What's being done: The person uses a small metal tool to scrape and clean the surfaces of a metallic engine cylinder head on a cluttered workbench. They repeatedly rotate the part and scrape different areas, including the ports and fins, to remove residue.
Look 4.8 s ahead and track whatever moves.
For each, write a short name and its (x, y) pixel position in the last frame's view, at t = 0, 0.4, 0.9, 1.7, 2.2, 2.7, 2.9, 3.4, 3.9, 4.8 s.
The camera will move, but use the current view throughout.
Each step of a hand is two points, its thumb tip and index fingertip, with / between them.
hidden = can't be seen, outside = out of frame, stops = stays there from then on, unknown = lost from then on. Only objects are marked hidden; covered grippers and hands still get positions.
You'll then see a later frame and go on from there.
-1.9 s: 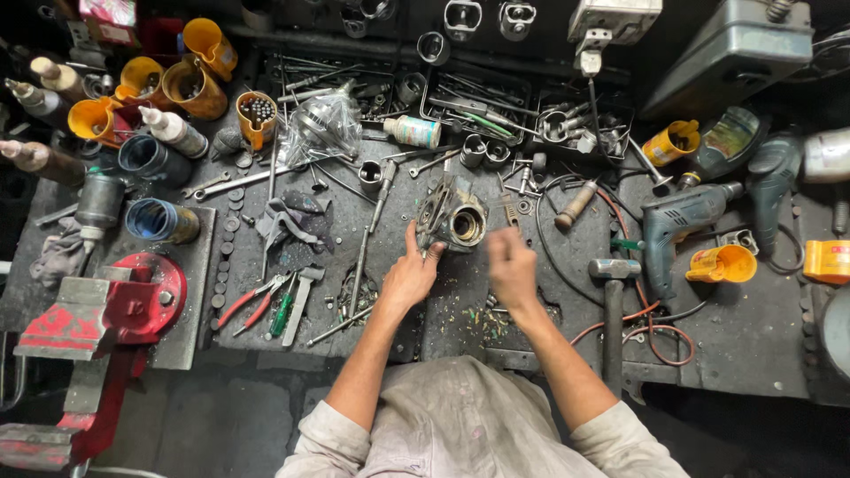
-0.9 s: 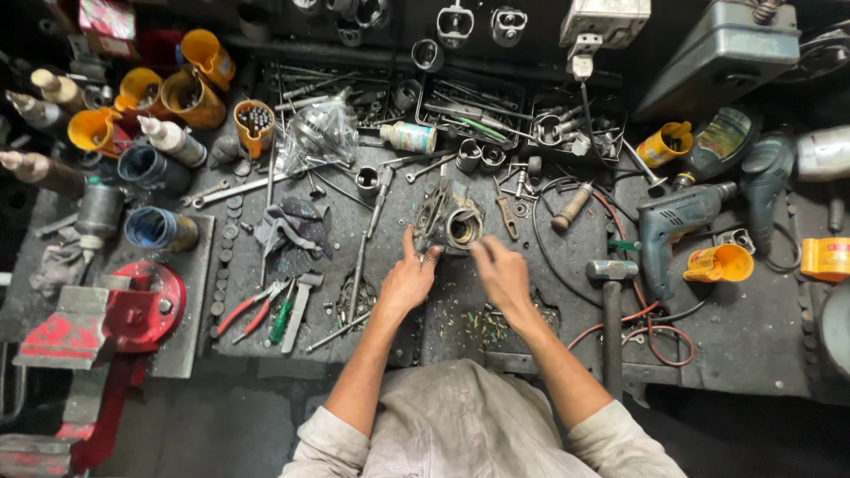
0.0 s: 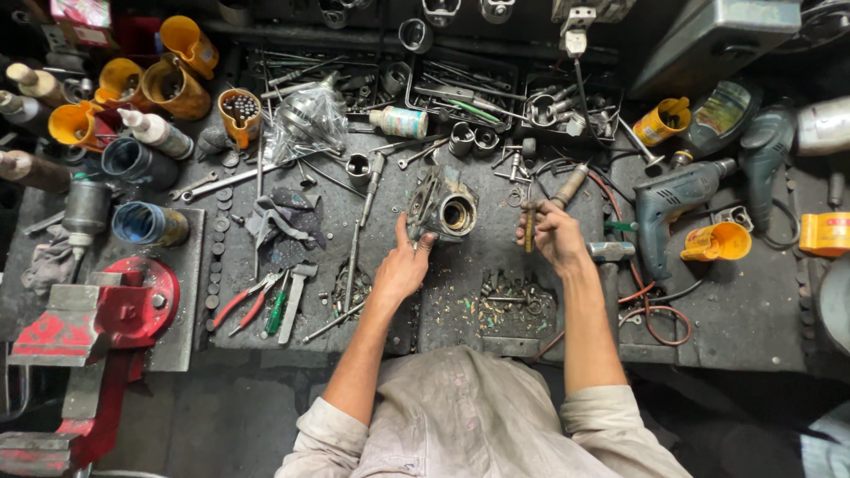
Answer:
metal engine cylinder head: (442, 208) (445, 208) (444, 207) (444, 209) (444, 208) (442, 208) (443, 208) (446, 206) (445, 205) (411, 252)
small flat metal scraper: (529, 227) (483, 239) (500, 227) (490, 225) (485, 199) (486, 208) (487, 224) (469, 242) (472, 243) (509, 256)
left hand: (429, 232)/(398, 212) (430, 232)/(399, 212) (429, 232)/(399, 212) (430, 233)/(399, 213) (430, 232)/(399, 214) (429, 234)/(398, 215) (429, 233)/(399, 212) (429, 232)/(400, 212) (430, 231)/(400, 211) (395, 281)/(437, 274)
right hand: (538, 216)/(519, 200) (476, 243)/(480, 239) (479, 225)/(487, 223) (481, 236)/(484, 226) (478, 208)/(482, 196) (482, 217)/(481, 202) (481, 232)/(483, 220) (465, 240)/(473, 240) (468, 241)/(477, 244) (505, 260)/(508, 260)

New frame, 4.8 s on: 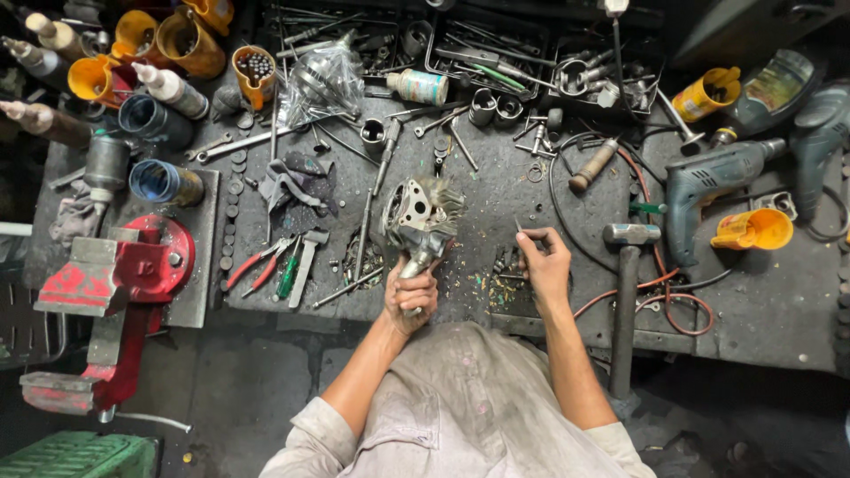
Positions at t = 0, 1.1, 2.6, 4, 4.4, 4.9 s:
metal engine cylinder head: (421, 223) (390, 223) (473, 226) (443, 211) stops
small flat metal scraper: (523, 232) (539, 231) (533, 240) (465, 247) (475, 225) (482, 216)
left hand: (403, 252)/(446, 247) (407, 205)/(377, 174) (481, 239)/(456, 191) (435, 191)/(431, 182) stops
right hand: (519, 237)/(522, 237) (534, 234)/(536, 235) (529, 242)/(530, 242) (459, 255)/(464, 244) (471, 232)/(475, 224) (484, 218)/(491, 213)

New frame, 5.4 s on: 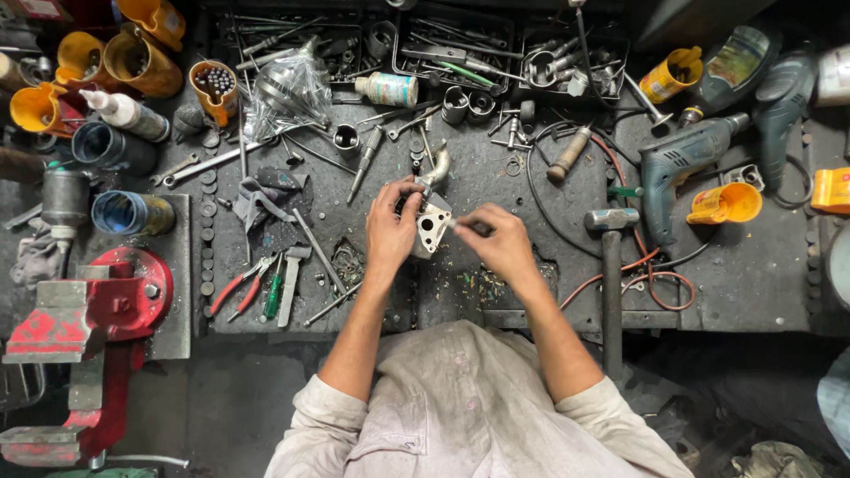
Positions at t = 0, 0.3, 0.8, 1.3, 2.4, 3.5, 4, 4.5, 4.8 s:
small flat metal scraper: (461, 226) (456, 235) (450, 243) (475, 211) (459, 220) (451, 239) (460, 230) stops
right hand: (459, 232)/(463, 223) (451, 241)/(453, 233) (441, 254)/(440, 244) (474, 219)/(474, 207) (458, 221)/(462, 213) (443, 248)/(442, 238) (450, 234)/(452, 226) (450, 232)/(455, 225) (455, 225)/(459, 217)

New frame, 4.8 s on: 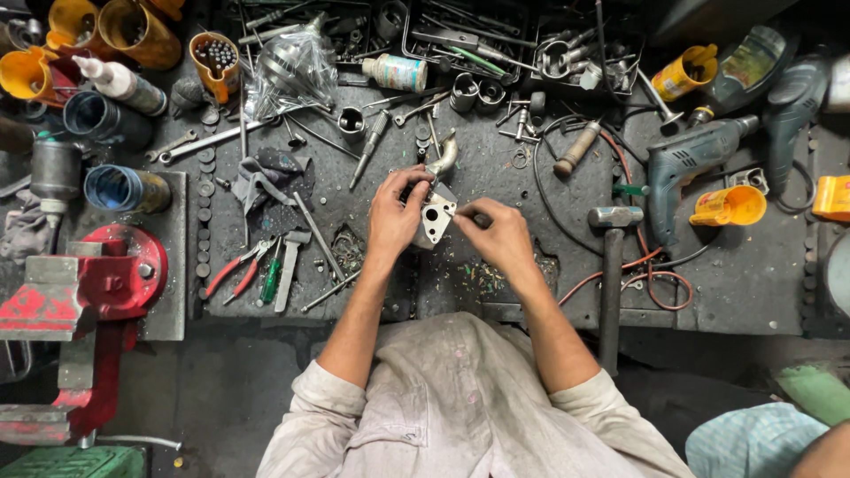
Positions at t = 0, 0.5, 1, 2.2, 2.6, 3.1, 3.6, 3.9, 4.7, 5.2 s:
small flat metal scraper: (464, 216) (445, 226) (443, 209) (439, 208) (437, 207) (437, 209) (434, 213) (434, 213) (431, 215) (438, 227)
right hand: (462, 217)/(467, 208) (435, 239)/(436, 228) (435, 226)/(438, 212) (435, 223)/(437, 209) (433, 215)/(435, 203) (432, 211)/(438, 205) (430, 214)/(432, 207) (425, 221)/(428, 209) (427, 217)/(431, 208) (429, 235)/(432, 223)

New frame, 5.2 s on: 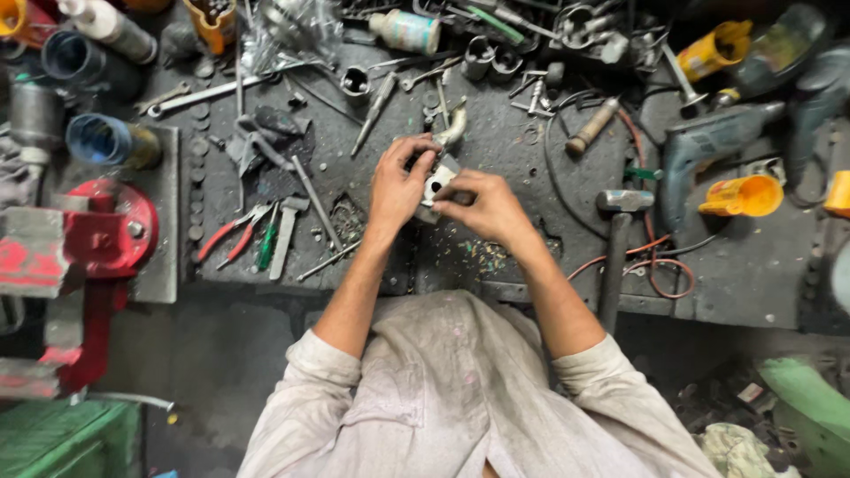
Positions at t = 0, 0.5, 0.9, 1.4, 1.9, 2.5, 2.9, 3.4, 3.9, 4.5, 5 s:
metal engine cylinder head: (434, 182) (439, 181) (440, 180) (442, 179) (444, 179) (443, 185) (427, 196) (438, 191) (469, 163) (443, 206) (444, 217)
small flat metal scraper: (444, 200) (465, 201) (468, 200) (463, 209) (462, 205) (458, 225) (518, 232) (526, 241) (516, 218) (521, 208) (495, 216)
left hand: (429, 154)/(433, 147) (432, 153)/(436, 144) (431, 154)/(438, 146) (433, 153)/(438, 145) (433, 153)/(439, 145) (446, 165)/(440, 142) (425, 206)/(381, 165) (412, 188)/(402, 160) (459, 154)/(464, 124) (413, 248)/(415, 233) (434, 240)/(399, 188)
right hand: (434, 208)/(438, 196) (459, 208)/(458, 197) (459, 209)/(460, 198) (451, 218)/(452, 207) (450, 216)/(452, 205) (452, 233)/(458, 222) (515, 240)/(516, 229) (527, 243)/(524, 238) (523, 221)/(520, 212) (516, 221)/(521, 200) (486, 215)/(492, 203)

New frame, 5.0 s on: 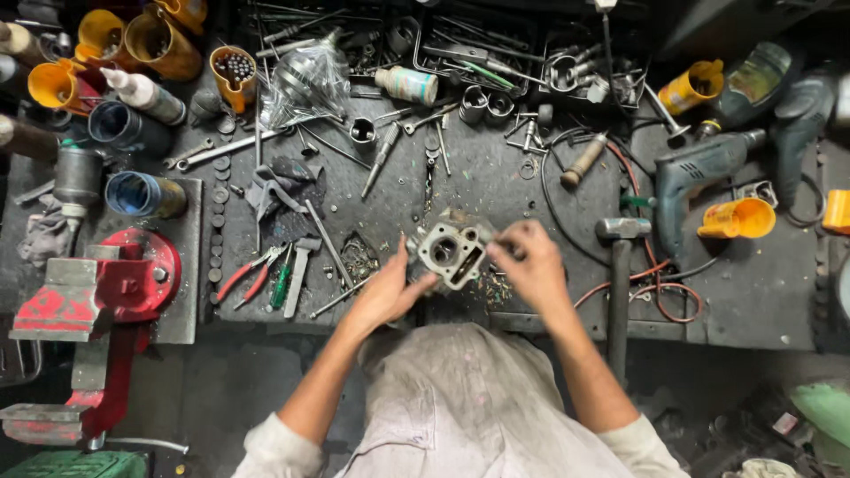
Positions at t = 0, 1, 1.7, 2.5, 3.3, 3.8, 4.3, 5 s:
metal engine cylinder head: (449, 251) (455, 253) (456, 253) (464, 237) (449, 227) (447, 218) stops
small flat metal scraper: (497, 248) (483, 268) (485, 273) (550, 249) (500, 258) (474, 262) (462, 259) (466, 257)
left hand: (440, 273)/(405, 225) (439, 284)/(410, 257) (445, 279)/(414, 248) (404, 264)/(404, 261) (413, 185)/(389, 161) (419, 206)/(425, 184) (419, 210)/(434, 195) (415, 208)/(421, 193)
right hand: (487, 247)/(493, 236) (482, 282)/(481, 267) (482, 282)/(486, 267) (553, 256)/(561, 246) (501, 268)/(505, 251) (477, 268)/(479, 258) (465, 266)/(466, 255) (468, 268)/(469, 257)

